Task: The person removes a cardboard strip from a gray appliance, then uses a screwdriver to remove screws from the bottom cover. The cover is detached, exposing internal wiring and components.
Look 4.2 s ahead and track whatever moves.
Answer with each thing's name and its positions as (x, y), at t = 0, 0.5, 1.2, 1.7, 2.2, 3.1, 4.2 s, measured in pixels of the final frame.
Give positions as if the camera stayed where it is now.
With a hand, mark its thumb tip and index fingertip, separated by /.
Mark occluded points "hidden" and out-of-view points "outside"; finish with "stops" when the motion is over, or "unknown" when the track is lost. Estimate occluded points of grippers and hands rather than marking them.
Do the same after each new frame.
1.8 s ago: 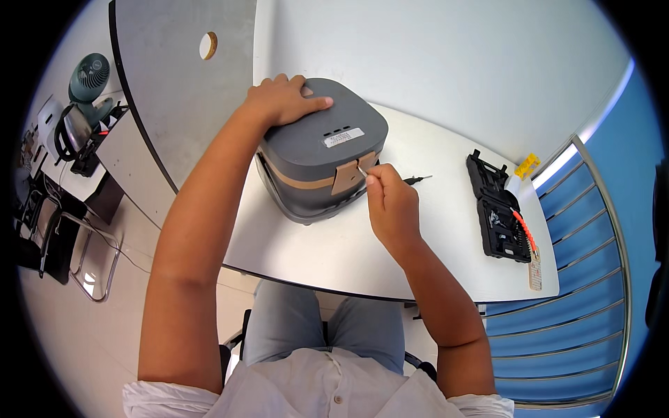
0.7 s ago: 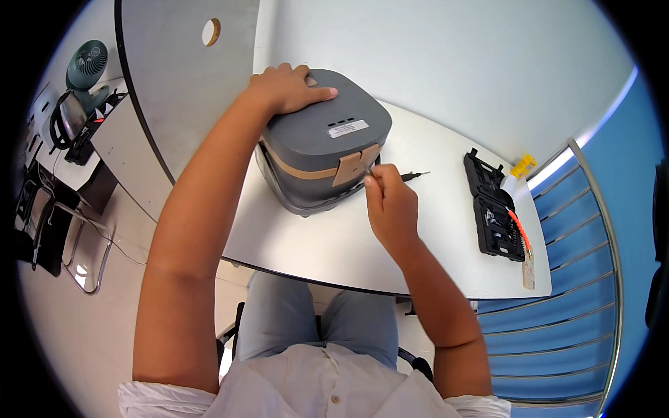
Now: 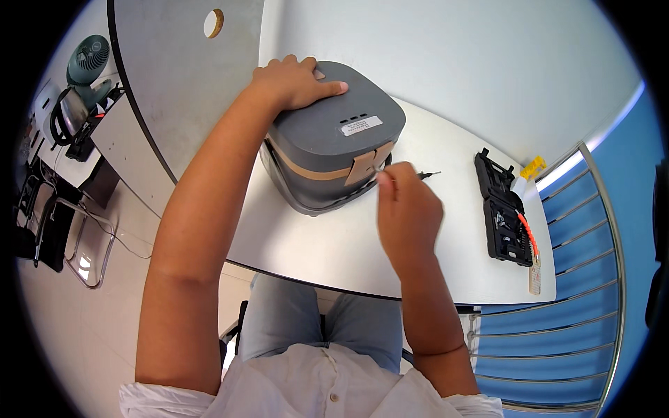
gray rice cooker: (332, 136) (326, 136) (317, 136) (320, 136) (321, 138) (324, 137) (328, 138)
tan square hinge cover: (369, 164) (369, 164) (354, 162) (356, 162) (354, 165) (359, 165) (364, 165)
small metal screwdriver bit: (376, 169) (413, 174) hidden hidden hidden hidden (412, 199)
right hand: (380, 175)/(388, 179) (416, 178)/(415, 183) (328, 178)/(380, 149) (336, 173)/(380, 149) (376, 156)/(373, 157) (332, 186)/(383, 157) (416, 201)/(420, 183)

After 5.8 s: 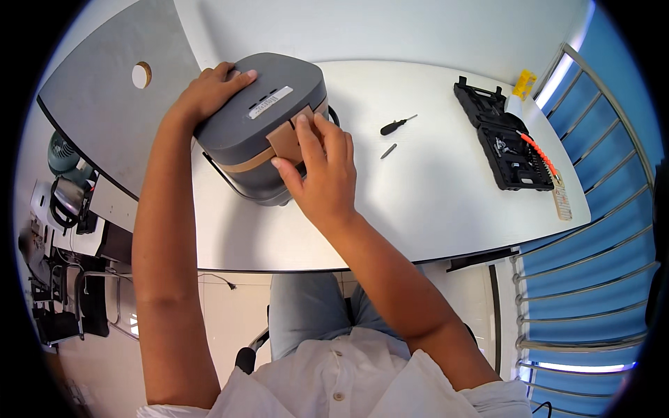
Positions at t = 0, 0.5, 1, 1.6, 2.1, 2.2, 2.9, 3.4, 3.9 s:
tan square hinge cover: (293, 138) (304, 134) (310, 131) (315, 132) (318, 132) (320, 130) stops
right hand: (279, 162)/(301, 118) (283, 160)/(284, 130) (289, 153)/(281, 128) (280, 139)/(317, 106) (281, 143)/(318, 108) (281, 142)/(318, 107) (297, 122)/(331, 96) (296, 121)/(332, 97) (295, 126)/(327, 95)

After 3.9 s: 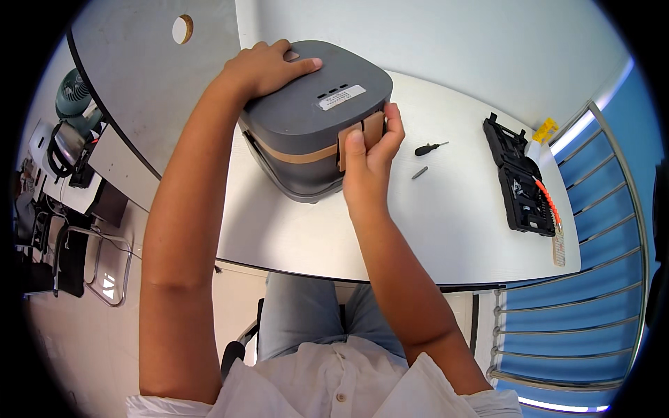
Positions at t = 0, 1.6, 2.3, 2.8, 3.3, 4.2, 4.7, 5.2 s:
gray rice cooker: (316, 119) (305, 119) (293, 113) (294, 120) (303, 122) (307, 122) (298, 119) (294, 118)
tan square hinge cover: (361, 139) (348, 138) (336, 138) (337, 141) (335, 142) (339, 141) (333, 137) (325, 134)
left hand: (317, 65)/(283, 50) (312, 64)/(281, 48) (303, 62)/(280, 50) (343, 59)/(317, 43) (353, 68)/(322, 48) (356, 66)/(326, 49) (351, 63)/(323, 46) (349, 62)/(319, 46)
right hand: (352, 130)/(384, 106) (318, 166)/(371, 127) (313, 166)/(359, 128) (310, 171)/(360, 129) (311, 174)/(371, 123) (313, 175)/(376, 125) (312, 169)/(363, 135) (312, 168)/(356, 133)

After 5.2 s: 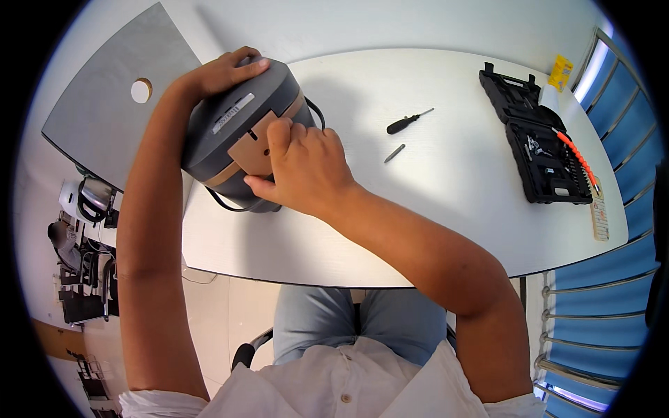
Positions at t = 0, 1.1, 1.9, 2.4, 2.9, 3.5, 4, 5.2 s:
gray rice cooker: (249, 134) (246, 131) (251, 137) (232, 140) (231, 145) (242, 127) (271, 127) hidden
tan square hinge cover: (257, 145) (260, 137) (231, 103) (234, 105) (228, 118) (263, 154) stops
black-handled screwdriver: (407, 122) (407, 122) (407, 122) (407, 122) (407, 122) (407, 122) (407, 122) (447, 141)
left hand: (271, 65)/(258, 57) (176, 135)/(204, 112) (190, 112)/(225, 103) (166, 115)/(166, 88) (207, 121)/(191, 103) (256, 165)/(218, 128) (192, 146)/(218, 134) unknown
right hand: (259, 179)/(285, 135) (276, 161)/(264, 71) (241, 122)/(245, 46) (241, 103)/(246, 51) (244, 108)/(244, 62) (315, 131)/(313, 68) (362, 161)/(358, 124) (447, 134)/(450, 129)

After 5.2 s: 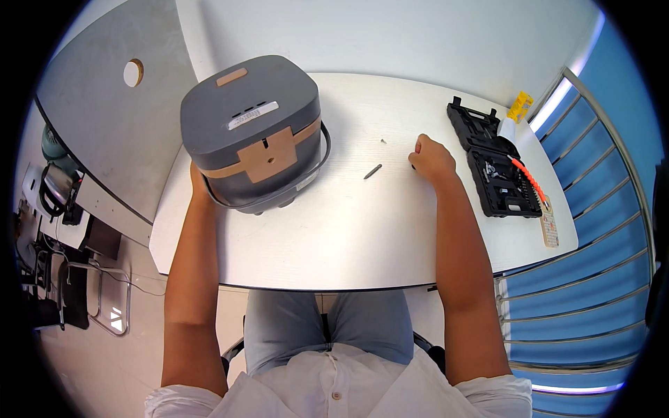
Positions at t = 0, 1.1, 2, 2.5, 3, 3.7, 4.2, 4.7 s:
gray rice cooker: hidden (265, 134) (283, 112) (282, 113) (266, 120) (258, 119) (245, 120) (249, 120)
black-handled screwdriver: (415, 163) (420, 154) (420, 154) (420, 154) (420, 154) (420, 154) (420, 154) (420, 145)
right hand: (415, 157)/(418, 153) (370, 164)/(376, 120) (352, 105)/(344, 116) (366, 113)/(347, 107) (310, 155)/(342, 106) (303, 159)/(328, 107) (396, 126)/(409, 120) (420, 153)/(432, 136)

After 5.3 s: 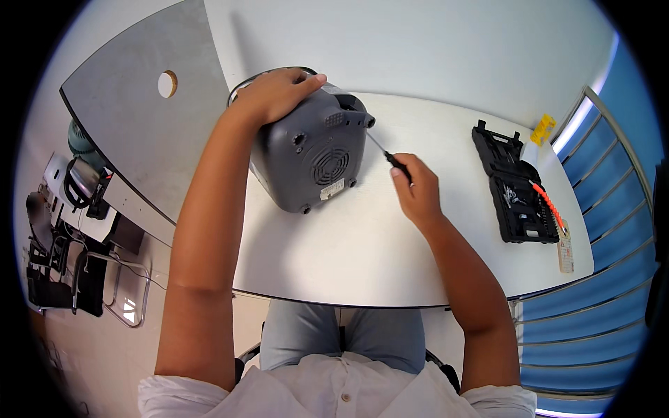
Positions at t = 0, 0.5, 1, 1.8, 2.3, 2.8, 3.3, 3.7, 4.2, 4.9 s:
gray rice cooker: (305, 141) (312, 142) (309, 145) (307, 145) (306, 147) (305, 148) (295, 145) (292, 150) stops
black-handled screwdriver: (392, 159) (386, 163) (382, 164) (381, 165) (377, 165) (376, 165) (372, 163) (364, 162) (360, 166) (359, 165)
left hand: (321, 79)/(302, 81) (339, 83)/(306, 81) (333, 82)/(301, 82) (328, 83)/(295, 81) (324, 83)/(291, 84) (328, 89)/(290, 84) (325, 92)/(302, 75) (321, 97)/(305, 83) unknown
right hand: (394, 169)/(395, 161) (385, 173)/(387, 165) (381, 174)/(384, 167) (380, 175)/(382, 166) (376, 176)/(379, 167) (381, 179)/(384, 164) (379, 163)/(373, 170) (382, 166)/(369, 175) (371, 177)/(381, 178) (366, 175)/(383, 183)

